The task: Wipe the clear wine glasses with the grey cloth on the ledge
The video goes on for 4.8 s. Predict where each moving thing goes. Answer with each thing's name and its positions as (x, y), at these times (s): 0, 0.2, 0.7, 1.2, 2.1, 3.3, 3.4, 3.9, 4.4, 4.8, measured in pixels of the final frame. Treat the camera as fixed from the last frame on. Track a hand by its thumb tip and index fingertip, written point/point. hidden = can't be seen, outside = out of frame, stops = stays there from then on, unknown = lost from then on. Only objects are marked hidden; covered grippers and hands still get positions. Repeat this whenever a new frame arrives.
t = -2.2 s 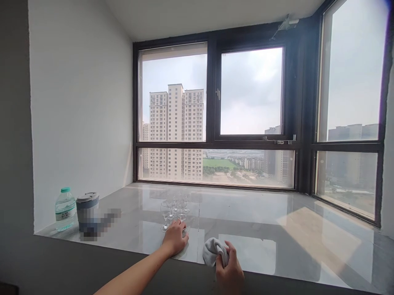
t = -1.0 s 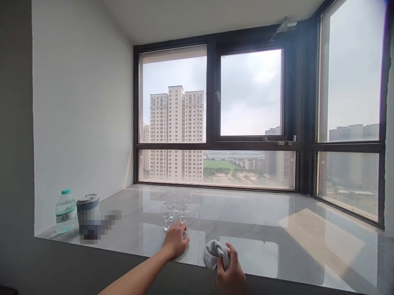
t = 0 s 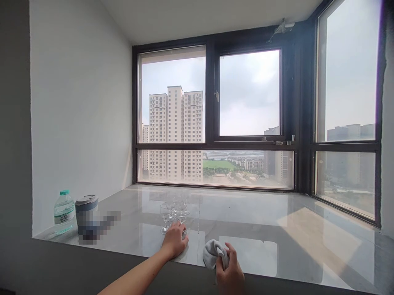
grey cloth: (215, 254) (215, 254) (215, 253) (214, 254) (227, 252) (233, 249) (234, 249) (228, 220) (235, 229) (235, 229)
clear wine glass: (183, 220) (183, 220) (183, 219) (186, 218) (219, 251) (227, 207) stops
left hand: (186, 236)/(186, 234) (186, 236)/(186, 234) (185, 234)/(186, 235) (179, 237)/(185, 232) (214, 262)/(215, 260) (219, 216)/(218, 214) (208, 211)/(209, 212) (189, 206)/(184, 200) (187, 208)/(177, 203) (185, 209)/(176, 205)
right hand: (220, 253)/(224, 244) (220, 253)/(224, 244) (222, 254)/(225, 244) (222, 254)/(224, 244) (233, 250)/(237, 244) (243, 248)/(247, 244) (241, 247)/(246, 244) (234, 217)/(237, 211) (240, 224)/(246, 219) (242, 223)/(247, 218)

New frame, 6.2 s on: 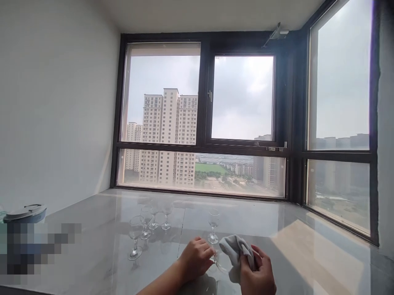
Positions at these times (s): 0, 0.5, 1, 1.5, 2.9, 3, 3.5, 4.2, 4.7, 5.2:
grey cloth: (236, 254) (221, 255) (216, 248) (230, 248) (242, 255) (243, 255) (240, 257) (235, 253) (232, 253) (223, 252)
clear wine glass: (220, 257) (215, 247) (208, 241) (217, 246) (215, 245) (216, 245) (216, 242) (217, 238) stops
clear wine glass: (166, 215) (166, 215) (166, 215) (166, 215) (166, 215) (166, 215) (166, 215) (166, 215) (171, 213) (207, 229)
left hand: (212, 260)/(213, 256) (206, 247)/(208, 249) (203, 243)/(202, 248) (208, 255)/(207, 258) (212, 257)/(212, 255) (212, 259)/(214, 256) (212, 261)/(218, 255) (169, 219)/(169, 214) (173, 221)/(173, 220) (201, 234)/(203, 225)
right hand: (245, 251)/(252, 247) (221, 248)/(230, 239) (218, 241)/(227, 230) (236, 243)/(247, 235) (250, 248)/(258, 245) (249, 248)/(258, 246) (247, 249)/(256, 246) (239, 247)/(250, 242) (236, 246)/(245, 241) (229, 246)/(236, 237)

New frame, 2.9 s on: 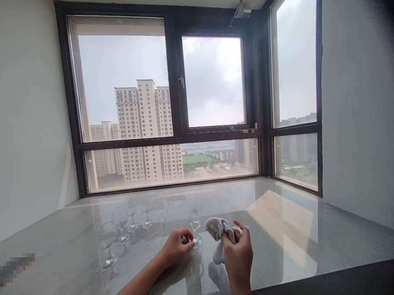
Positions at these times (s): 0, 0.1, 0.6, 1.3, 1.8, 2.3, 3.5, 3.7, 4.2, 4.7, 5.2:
grey cloth: (219, 235) (219, 235) (217, 237) (212, 235) (209, 236) (200, 238) (220, 239) (225, 241) (234, 237) (233, 237) (228, 239)
clear wine glass: (145, 213) (145, 213) (145, 213) (145, 213) (148, 211) (184, 220) (201, 236) (201, 240) (193, 246) (196, 245) (197, 242)
left hand: (193, 244)/(194, 242) (194, 246)/(195, 243) (194, 248)/(199, 241) (148, 218)/(148, 213) (154, 219)/(154, 218) (180, 225)/(182, 216) (192, 239)/(195, 240) (200, 249)/(198, 249) (197, 243)/(196, 239) (199, 244)/(197, 241) (199, 250)/(201, 242)
right hand: (225, 227)/(233, 222) (224, 228)/(233, 222) (222, 229)/(231, 223) (215, 229)/(226, 221) (212, 228)/(221, 221) (204, 231)/(212, 220) (223, 229)/(230, 221) (229, 231)/(234, 224) (239, 229)/(247, 226) (237, 228)/(247, 226) (232, 231)/(243, 227)

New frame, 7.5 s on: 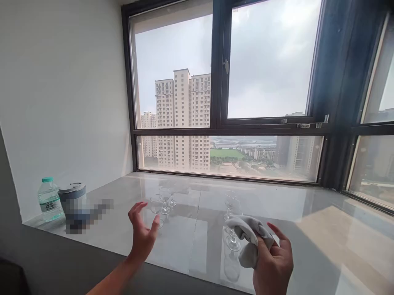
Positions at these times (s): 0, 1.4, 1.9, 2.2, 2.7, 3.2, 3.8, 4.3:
grey cloth: (249, 236) hidden hidden (203, 235) (276, 243) (277, 244) (267, 243) (269, 246)
clear wine glass: (148, 218) hidden hidden hidden (202, 210) (214, 202) (212, 202) (216, 205)

